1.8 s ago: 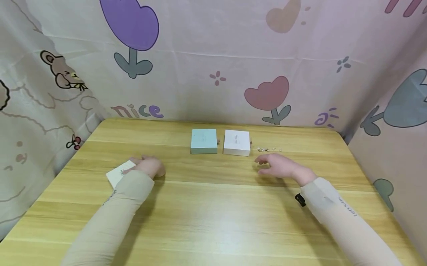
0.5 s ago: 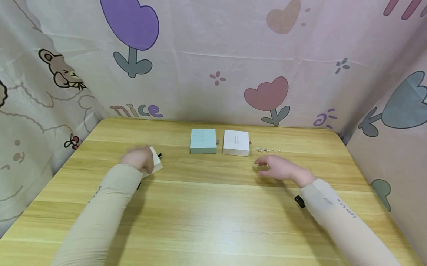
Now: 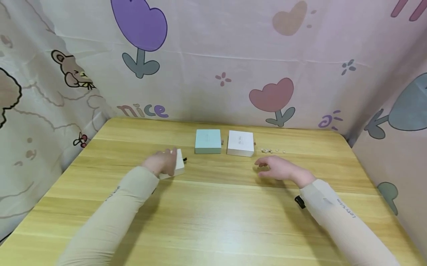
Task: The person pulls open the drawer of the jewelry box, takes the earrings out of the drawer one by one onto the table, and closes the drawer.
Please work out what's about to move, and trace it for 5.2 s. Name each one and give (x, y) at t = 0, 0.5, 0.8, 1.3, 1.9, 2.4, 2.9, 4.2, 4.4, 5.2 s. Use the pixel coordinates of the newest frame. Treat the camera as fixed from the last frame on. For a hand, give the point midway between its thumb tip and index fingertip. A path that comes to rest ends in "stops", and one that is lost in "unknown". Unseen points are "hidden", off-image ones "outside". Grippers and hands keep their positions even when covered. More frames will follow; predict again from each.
cream jewelry box with sliding drawer: (173, 163) (193, 163) (192, 164) (200, 164) hidden hidden (230, 164) (234, 167) stops
left hand: (167, 161) (188, 163) (186, 164) (194, 165) unknown
right hand: (254, 170) (255, 171) (257, 171) (255, 172) (253, 173) (252, 173) (254, 171) (241, 168) (241, 168) (249, 169)

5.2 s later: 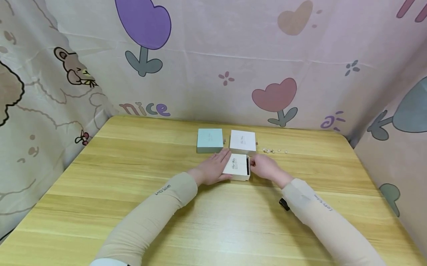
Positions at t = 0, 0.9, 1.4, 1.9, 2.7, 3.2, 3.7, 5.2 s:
small stud earring: hidden (251, 164) (251, 164) (251, 164) (255, 159) (258, 156) (279, 152) (279, 151)
right hand: (251, 169) (258, 169) (262, 169) (264, 169) (251, 166) (256, 157) (280, 155) (253, 174)

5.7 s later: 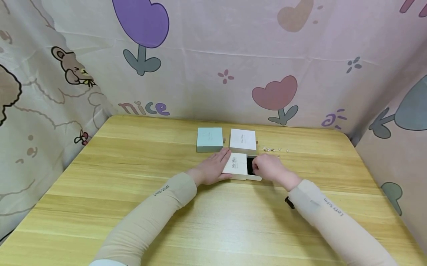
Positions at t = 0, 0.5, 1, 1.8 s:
small stud earring: hidden (269, 154) (287, 154) (286, 154)
right hand: (254, 173) (267, 158) (290, 157) (287, 158)

